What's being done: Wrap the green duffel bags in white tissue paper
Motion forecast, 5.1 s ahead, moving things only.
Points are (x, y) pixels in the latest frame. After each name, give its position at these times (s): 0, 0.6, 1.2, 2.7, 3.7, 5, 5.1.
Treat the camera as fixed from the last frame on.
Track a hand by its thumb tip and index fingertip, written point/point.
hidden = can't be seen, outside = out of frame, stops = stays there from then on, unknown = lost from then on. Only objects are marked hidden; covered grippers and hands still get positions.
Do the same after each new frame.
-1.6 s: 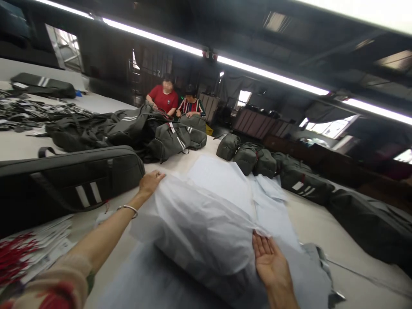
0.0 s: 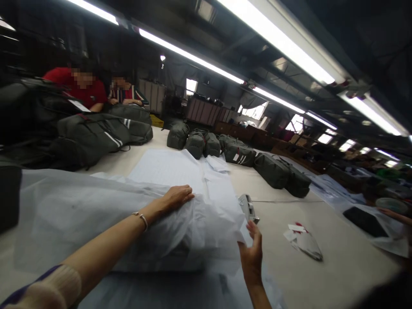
white tissue paper sheet: (129, 219) (159, 226) (141, 216) (175, 217) (159, 214) (125, 220) (125, 220)
left hand: (193, 195)/(188, 198) (195, 195)/(191, 196) (207, 226)/(206, 208) (196, 224)/(201, 205) (200, 229)/(202, 205) (83, 199)/(56, 183) (59, 206)/(34, 196)
right hand: (238, 230)/(249, 220) (235, 198)/(238, 190) (198, 219)/(197, 198) (259, 220)/(263, 228) (199, 202)/(200, 200) (152, 194)/(156, 184) (136, 194)/(142, 183)

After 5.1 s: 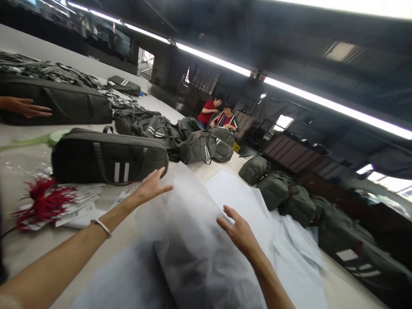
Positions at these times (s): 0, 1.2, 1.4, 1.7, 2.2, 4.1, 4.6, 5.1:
white tissue paper sheet: (196, 232) (184, 210) (187, 209) (189, 209) (189, 219) hidden (240, 281) (213, 241)
left hand: (175, 188)/(169, 172) (179, 177)/(181, 189) (183, 176)/(184, 188) (180, 181)/(179, 189) (167, 201)/(166, 203) unknown
right hand: (219, 218)/(223, 207) (214, 203)/(213, 201) (214, 201)/(212, 198) (216, 200)/(214, 197) (208, 197)/(208, 204) unknown

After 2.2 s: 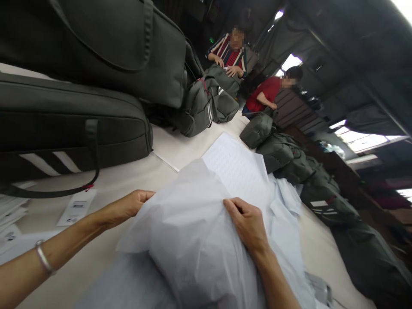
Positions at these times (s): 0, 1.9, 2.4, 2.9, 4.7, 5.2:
white tissue paper sheet: (196, 227) hidden outside (241, 272) (200, 232) (199, 230)

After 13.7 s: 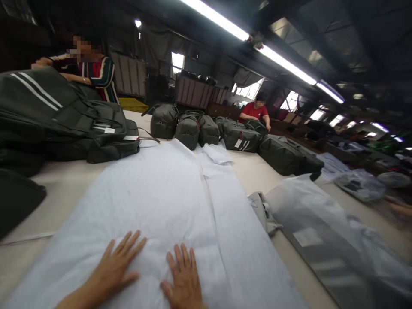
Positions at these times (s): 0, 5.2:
left hand: (136, 272)/(145, 241) (110, 154)/(106, 151)

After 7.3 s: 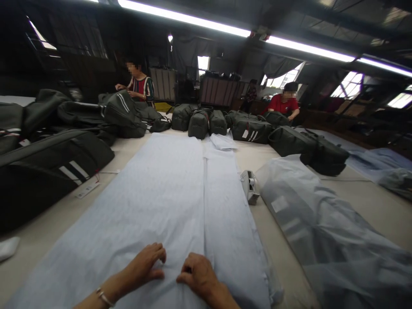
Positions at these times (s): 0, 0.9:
white tissue paper sheet: (145, 219) (141, 233)
left hand: (166, 277)/(163, 266) (167, 269)/(167, 272)
right hand: (177, 280)/(180, 277) (196, 257)/(196, 266)

